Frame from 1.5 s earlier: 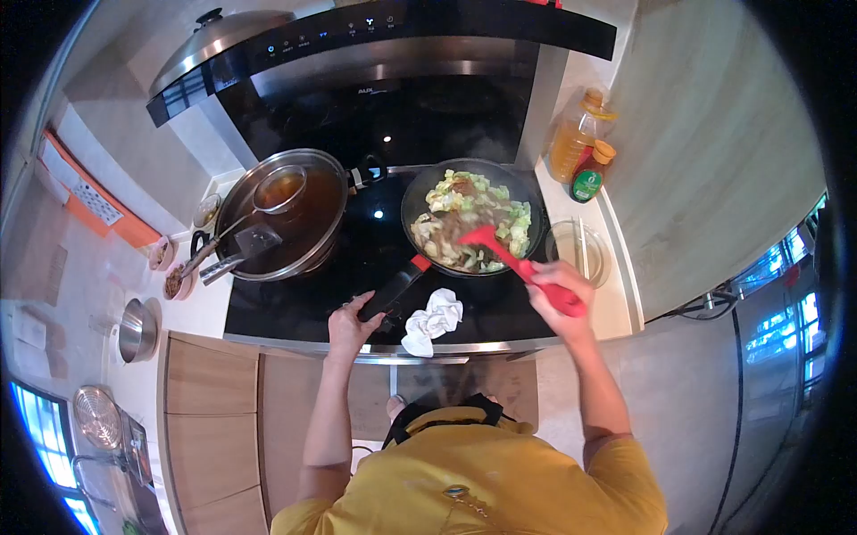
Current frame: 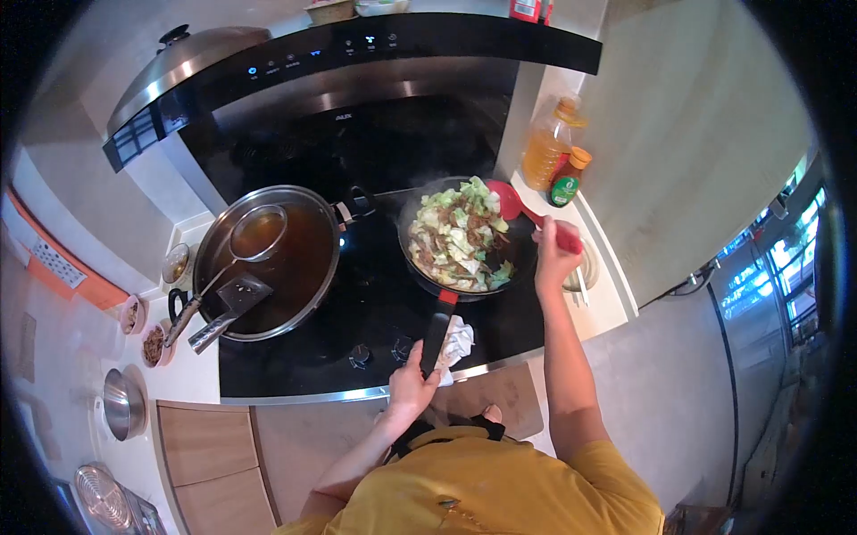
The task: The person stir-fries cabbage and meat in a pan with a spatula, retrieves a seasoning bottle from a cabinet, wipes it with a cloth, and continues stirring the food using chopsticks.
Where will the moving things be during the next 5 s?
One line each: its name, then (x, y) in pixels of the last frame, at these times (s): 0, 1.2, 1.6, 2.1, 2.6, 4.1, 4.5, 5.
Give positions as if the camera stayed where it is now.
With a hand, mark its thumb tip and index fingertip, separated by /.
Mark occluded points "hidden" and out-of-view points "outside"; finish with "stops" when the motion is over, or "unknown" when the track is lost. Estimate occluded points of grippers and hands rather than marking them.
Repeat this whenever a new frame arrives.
red spatula: (532, 215) (543, 246) (510, 213) (523, 279) (531, 247) (528, 246) (521, 301) (505, 274)
left hand: (438, 372)/(418, 338) (435, 369)/(417, 335) (432, 371)/(413, 336) (435, 367)/(417, 336) (433, 368)/(414, 337) (439, 363)/(430, 348) stops
right hand: (548, 220)/(550, 224) (550, 256)/(561, 253) (554, 221)/(552, 223) (551, 297)/(555, 293) (541, 262)/(549, 259) (534, 269)/(539, 263) (540, 339)/(539, 328) (514, 314)/(512, 306)

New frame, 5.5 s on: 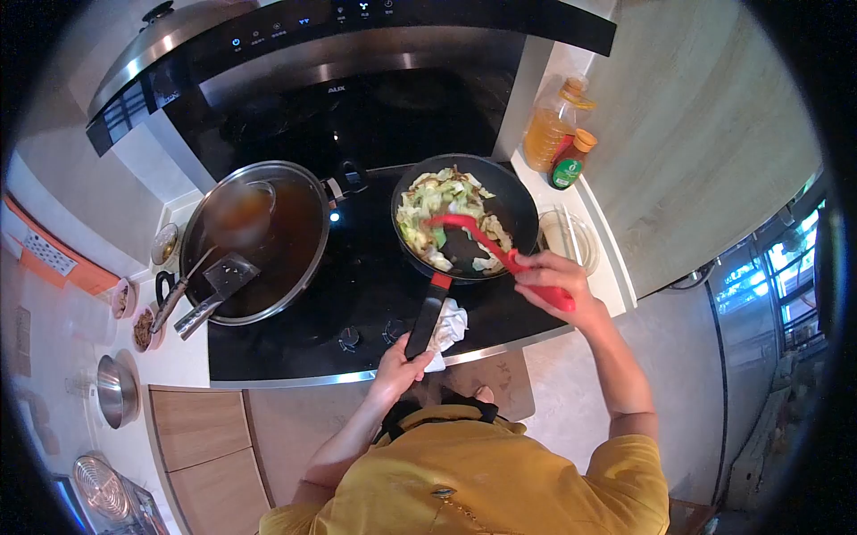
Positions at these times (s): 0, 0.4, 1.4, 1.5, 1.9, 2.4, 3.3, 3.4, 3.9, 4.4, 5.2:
red spatula: (501, 255) (484, 241) (475, 229) (478, 249) (492, 298) (472, 228) (508, 220) (503, 215) (524, 319) (542, 223) (530, 314)
left hand: (434, 353)/(427, 336) (434, 353)/(427, 338) (418, 346)/(411, 330) (415, 344)/(409, 328) (412, 344)/(406, 326) (415, 344)/(409, 329) (428, 355)/(419, 334) (428, 354)/(421, 336) (433, 357)/(424, 338) (452, 366)/(441, 351) (454, 364)/(444, 350)
right hand: (520, 295)/(520, 284) (499, 282)/(494, 271) (488, 263)/(483, 253) (498, 290)/(490, 279) (519, 346)/(507, 330) (490, 267)/(481, 258) (527, 261)/(519, 250) (515, 241)/(515, 235) (553, 369)/(548, 355) (546, 226)/(552, 224) (559, 359)/(554, 349)

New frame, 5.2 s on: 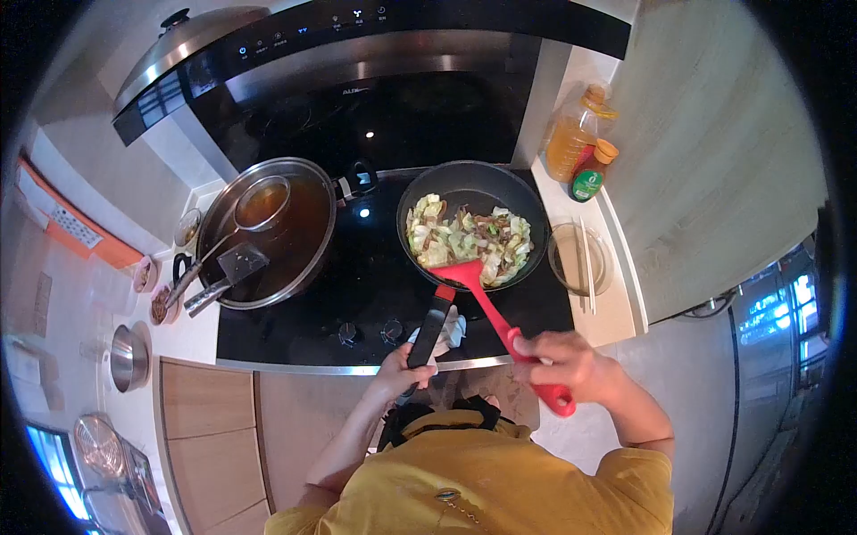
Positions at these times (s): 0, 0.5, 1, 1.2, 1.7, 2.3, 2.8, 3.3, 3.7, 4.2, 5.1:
red spatula: (505, 330) (541, 217) (571, 209) (533, 213) (573, 204) (498, 203) (489, 287) (530, 155) (409, 163) (573, 224) (583, 267)
right hand: (532, 382)/(524, 371) (556, 242)/(557, 239) (602, 183)/(601, 187) (559, 194)/(559, 196) (598, 183)/(599, 186) (506, 218)/(507, 212) (507, 331)/(496, 321) (553, 141)/(558, 140) (400, 146)/(406, 149) (593, 212)/(589, 215) (612, 276)/(615, 276)

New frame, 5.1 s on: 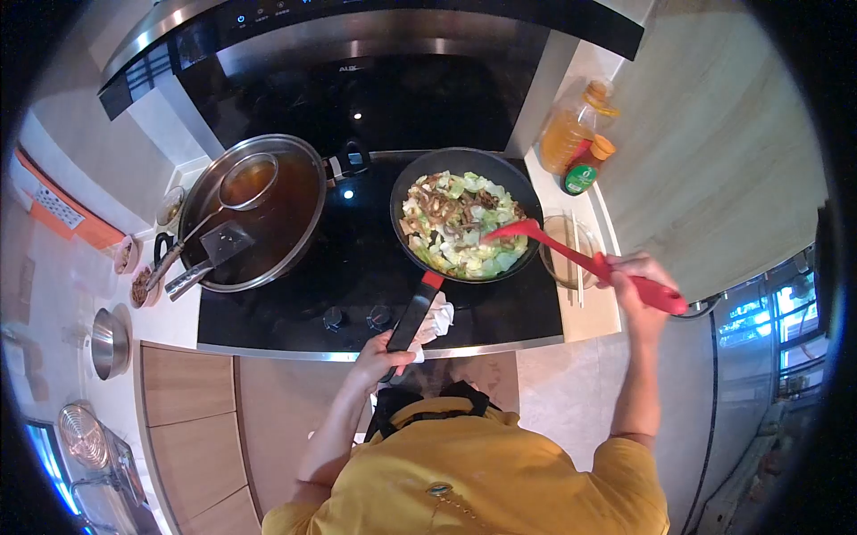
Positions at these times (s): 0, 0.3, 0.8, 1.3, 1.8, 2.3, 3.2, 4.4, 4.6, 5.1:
red spatula: (585, 262) (538, 238) (545, 295) (562, 235) (531, 216) (501, 176) (518, 251) (481, 235) (511, 278) (522, 232)
right hand: (613, 274)/(616, 274) (552, 249)/(558, 247) (567, 305)/(574, 299) (566, 250)/(584, 251) (591, 228)/(587, 236) (558, 169)/(554, 170) (523, 274)/(529, 269) (495, 254)/(503, 252) (531, 307)/(538, 296) (532, 251)/(540, 250)

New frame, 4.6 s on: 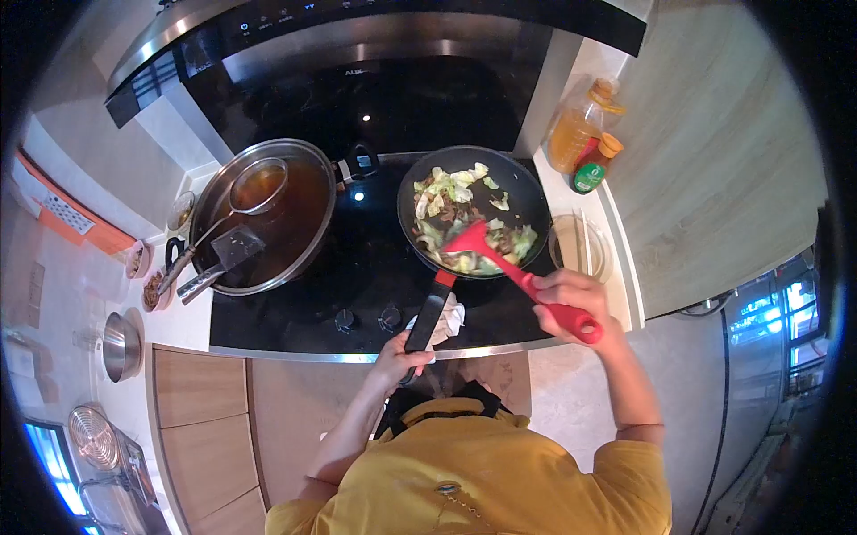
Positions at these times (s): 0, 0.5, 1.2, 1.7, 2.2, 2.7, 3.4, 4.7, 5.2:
red spatula: (520, 278) (531, 233) (517, 226) (519, 211) (521, 284) (505, 243) (520, 276) (615, 219) (598, 240)
pair of white chopsticks: (583, 242) (583, 242) (583, 242) (583, 242) (583, 242) (583, 242) (583, 242) (583, 242) (585, 268)
left hand: (434, 357)/(431, 343) (436, 356)/(433, 343) (437, 356)/(430, 344) (438, 355)/(432, 345) (435, 354)/(430, 345) (435, 354)/(430, 345) (418, 346)/(397, 327) (555, 328)/(552, 316) (579, 275)/(593, 280)
right hand: (540, 307)/(547, 296) (540, 251)/(549, 250) (528, 244)/(537, 244) (529, 229)/(536, 226) (528, 305)/(535, 301) (518, 267)/(523, 260) (534, 315)/(540, 311) (644, 266)/(654, 258) (637, 281)/(623, 278)

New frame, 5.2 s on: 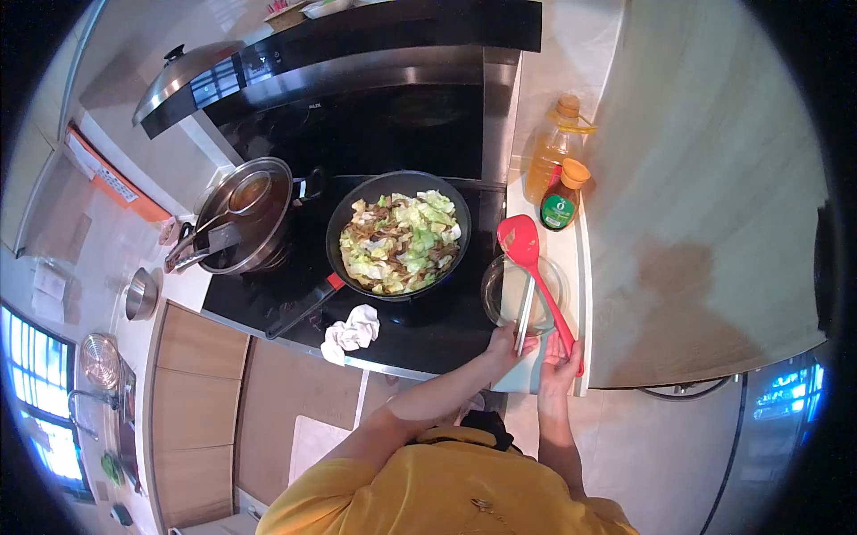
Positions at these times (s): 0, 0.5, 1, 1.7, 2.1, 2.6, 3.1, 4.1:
pair of white chopsticks: (525, 313) (518, 296) stops
left hand: (515, 319)/(532, 328) (512, 332)/(515, 336) (536, 334)/(543, 341) (455, 353)/(456, 339) (421, 371)/(417, 350) (414, 373)/(417, 351) (413, 368)/(414, 353) (394, 347)/(387, 319)

